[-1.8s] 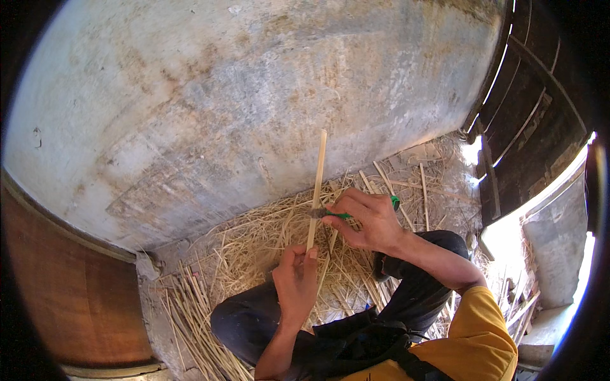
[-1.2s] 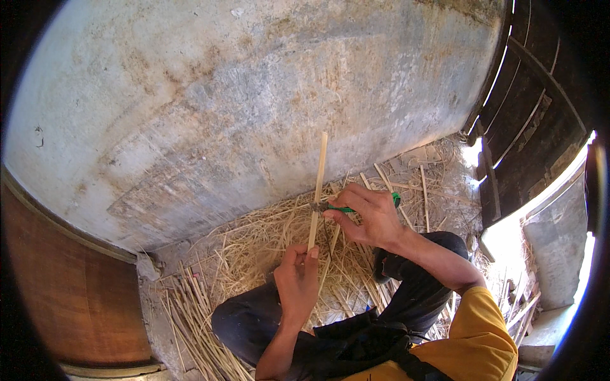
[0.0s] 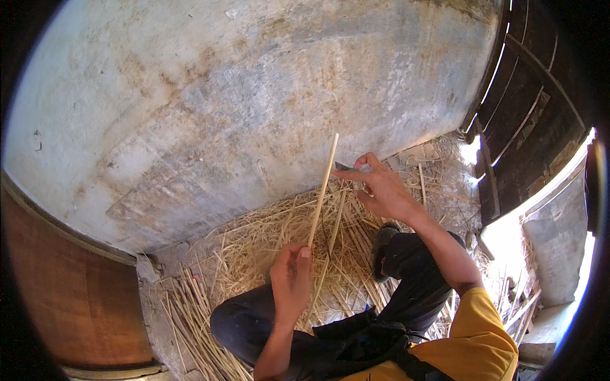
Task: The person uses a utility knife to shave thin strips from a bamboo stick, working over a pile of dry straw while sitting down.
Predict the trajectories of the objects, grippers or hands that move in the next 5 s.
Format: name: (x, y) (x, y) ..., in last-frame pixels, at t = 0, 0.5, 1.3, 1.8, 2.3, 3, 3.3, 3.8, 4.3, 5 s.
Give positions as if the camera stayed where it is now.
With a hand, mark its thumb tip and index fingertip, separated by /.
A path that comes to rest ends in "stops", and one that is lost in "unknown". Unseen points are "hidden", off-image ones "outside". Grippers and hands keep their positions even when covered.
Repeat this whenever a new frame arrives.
thin bamboo strip: (319, 206) (311, 204) (312, 203) (312, 202) (313, 202) (326, 212) (339, 213) (306, 219) (251, 254) (322, 230)
green utility knife: (367, 174) (362, 178) (346, 222) (348, 222) (349, 215) (372, 162) (393, 145) (380, 171) (353, 212) (378, 178)
left hand: (305, 250)/(310, 251) (305, 251)/(301, 247) (308, 251)/(306, 251) (305, 251)/(305, 253) (306, 252)/(305, 253) (317, 254)/(314, 254) (324, 256)/(321, 255) (277, 246)/(273, 240) (275, 244)/(271, 227) (308, 260)/(297, 248)
right hand: (362, 193)/(344, 175) (348, 186)/(352, 168) (321, 243)/(325, 231) (320, 241)/(326, 230) (323, 230)/(330, 222) (350, 156)/(358, 154) (382, 119)/(379, 117) (352, 175)/(355, 174) (326, 214)/(327, 210) (355, 169)/(352, 166)

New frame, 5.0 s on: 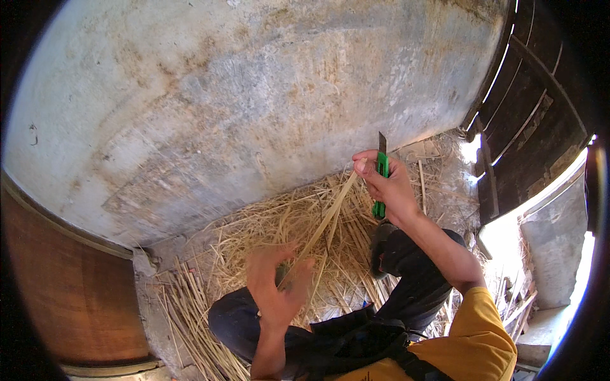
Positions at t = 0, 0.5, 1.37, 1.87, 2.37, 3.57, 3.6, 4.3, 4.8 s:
thin bamboo strip: (322, 227) (316, 204) (311, 204) (315, 207) (331, 211) (315, 217) (315, 216) (307, 218) (327, 223)
green utility knife: (381, 174) (362, 195) (349, 218) (356, 203) (381, 166) (355, 207) (356, 206) (400, 138) (376, 170)
left hand: (309, 258)/(297, 245) (300, 247)/(300, 245) (300, 247)/(302, 249) (305, 251)/(305, 252) (318, 253)/(313, 247) (308, 250)/(307, 255) (308, 250)/(307, 255) (304, 250)/(300, 257) (318, 252)/(310, 245)
right hand: (357, 164)/(354, 161) (344, 200)/(352, 178) (323, 235)/(330, 226) (338, 200)/(343, 194) (365, 161)/(361, 154) (331, 221)/(336, 210) (332, 221)/(337, 210) (390, 125)/(388, 126) (349, 176)/(346, 171)

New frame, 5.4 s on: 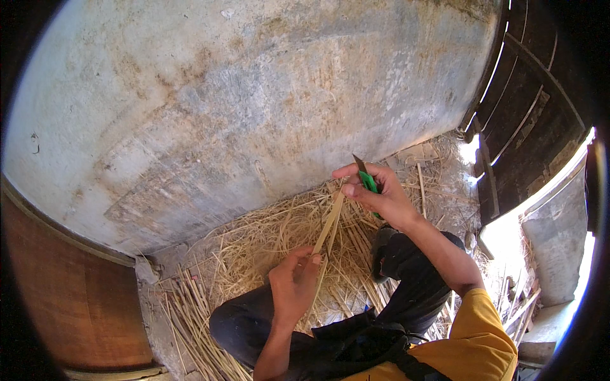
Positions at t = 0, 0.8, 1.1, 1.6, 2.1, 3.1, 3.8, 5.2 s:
thin bamboo strip: (324, 234) (308, 234) (309, 234) (307, 234) (307, 233) (305, 236) (328, 235) (305, 222)
green utility knife: (369, 184) (350, 218) (351, 217) (349, 213) (372, 181) (350, 214) (362, 188) (341, 232)
left hand: (316, 259)/(311, 250) (307, 254)/(309, 249) (308, 256)/(308, 251) (307, 256)/(307, 251) (305, 254)/(308, 252) (304, 257)/(304, 254) (318, 259)/(323, 253) (303, 252)/(305, 251)
right hand: (344, 189)/(336, 176) (327, 233)/(334, 225) (325, 232)/(333, 225) (327, 225)/(338, 223) (355, 179)/(362, 173) (323, 227)/(333, 224) (339, 191)/(333, 184) (318, 247)/(321, 238)

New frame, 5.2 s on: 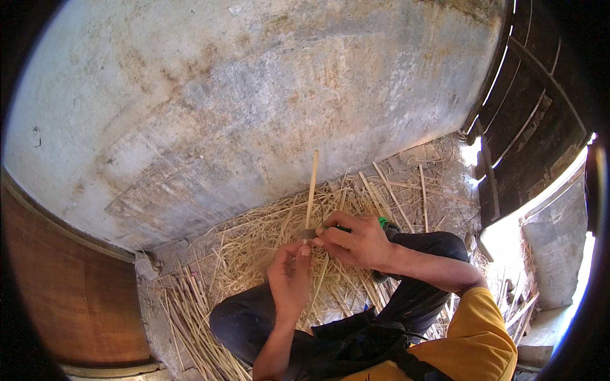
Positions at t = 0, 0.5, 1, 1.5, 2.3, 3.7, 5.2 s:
thin bamboo strip: (308, 219) (308, 219) (314, 221) (326, 224) (319, 224) (262, 182) (299, 173)
green utility knife: (344, 230) (345, 226) (359, 196) (386, 149) (366, 178) (349, 224) (347, 232)
left hand: (306, 249)/(308, 248) (306, 248)/(311, 254) (310, 254)/(312, 253) (320, 253)/(323, 254) (311, 250)/(316, 248) (290, 250)/(298, 241) (314, 255)/(315, 256)
right hand: (321, 245)/(324, 236) (324, 239)/(327, 233) (333, 209)/(333, 199) (370, 140)/(374, 138) (355, 172)/(346, 155) (327, 217)/(316, 209) (321, 250)/(324, 237)

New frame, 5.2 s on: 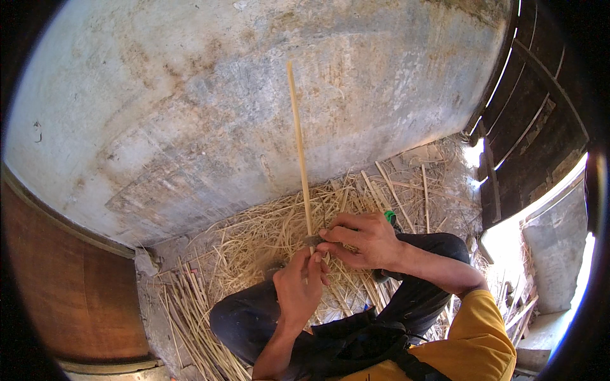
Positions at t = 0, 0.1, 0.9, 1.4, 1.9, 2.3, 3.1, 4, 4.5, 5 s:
thin bamboo strip: (303, 171) (303, 172) (322, 174) (329, 178) (310, 180) (314, 183) (323, 188) (300, 183) (306, 184) (310, 186)
green utility knife: (351, 231) (351, 232) (361, 194) (361, 201) (344, 221) (345, 232) (361, 196) (335, 223) (336, 230) (343, 216)
left hand: (317, 254)/(317, 255) (317, 254)/(317, 254) (327, 257)/(327, 256) (329, 257)/(332, 249) (310, 247)/(323, 252) (311, 249)/(315, 254) (317, 253)/(318, 255) (299, 245)/(312, 253) (306, 249)/(306, 247) (307, 252)/(306, 249)
right hand: (324, 249)/(327, 237) (324, 249)/(326, 236) (341, 203)/(350, 188) (331, 212)/(331, 206) (326, 230)/(328, 212) (321, 246)/(326, 232) (338, 200)/(346, 189) (327, 232)/(322, 219) (326, 243)/(325, 238) (331, 231)/(330, 226)

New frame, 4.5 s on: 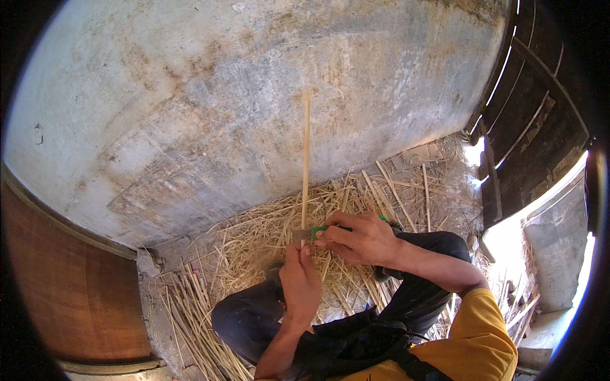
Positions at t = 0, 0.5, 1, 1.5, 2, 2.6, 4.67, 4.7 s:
thin bamboo strip: (306, 184) (310, 185) (322, 193) (332, 197) (337, 198) (349, 205) (315, 195) (315, 195)
green utility knife: (336, 230) (343, 215) (358, 186) (372, 156) (394, 144) (388, 162) (352, 219) (347, 223)
left hand: (306, 249)/(306, 247) (308, 252)/(307, 249) (314, 255)/(312, 254) (321, 258)/(319, 258) (325, 254)/(325, 257) (333, 253)/(327, 244) (312, 248)/(323, 254) (311, 249)/(322, 254)
right hand: (326, 242)/(325, 237) (331, 231)/(330, 225) (343, 195)/(345, 189) (361, 153)/(368, 154) (384, 129)/(378, 123) (368, 153)/(361, 151) (338, 228)/(339, 210) (335, 234)/(336, 216)

